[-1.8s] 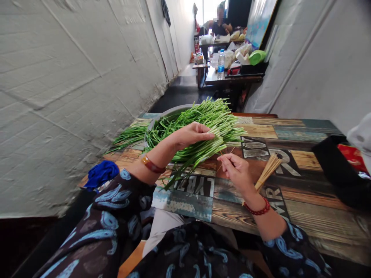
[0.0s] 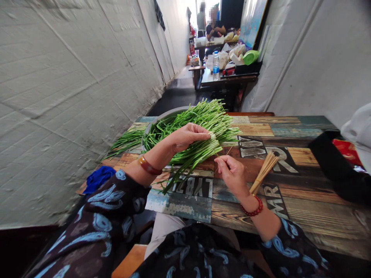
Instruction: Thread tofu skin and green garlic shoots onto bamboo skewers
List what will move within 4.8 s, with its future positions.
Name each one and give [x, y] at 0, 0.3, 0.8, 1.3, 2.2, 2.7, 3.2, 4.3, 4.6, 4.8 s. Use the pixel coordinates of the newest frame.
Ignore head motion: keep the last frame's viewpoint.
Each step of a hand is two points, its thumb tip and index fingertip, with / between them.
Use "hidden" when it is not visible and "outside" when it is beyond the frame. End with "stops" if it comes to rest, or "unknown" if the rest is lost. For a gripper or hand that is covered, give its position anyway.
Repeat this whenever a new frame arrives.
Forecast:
green garlic shoots threaded on a bamboo skewer: [199, 153] [199, 154] [191, 159] [192, 162] [198, 154] [201, 152] stops
left hand: [214, 138]/[211, 142] [213, 140]/[212, 142] [200, 137]/[205, 141] [209, 134]/[209, 135] [206, 125]/[200, 127] [209, 135]/[207, 138] stops
right hand: [218, 159]/[214, 164] [217, 160]/[214, 165] [208, 173]/[209, 180] [209, 180]/[212, 187] [216, 162]/[210, 165] [218, 159]/[213, 162] stops

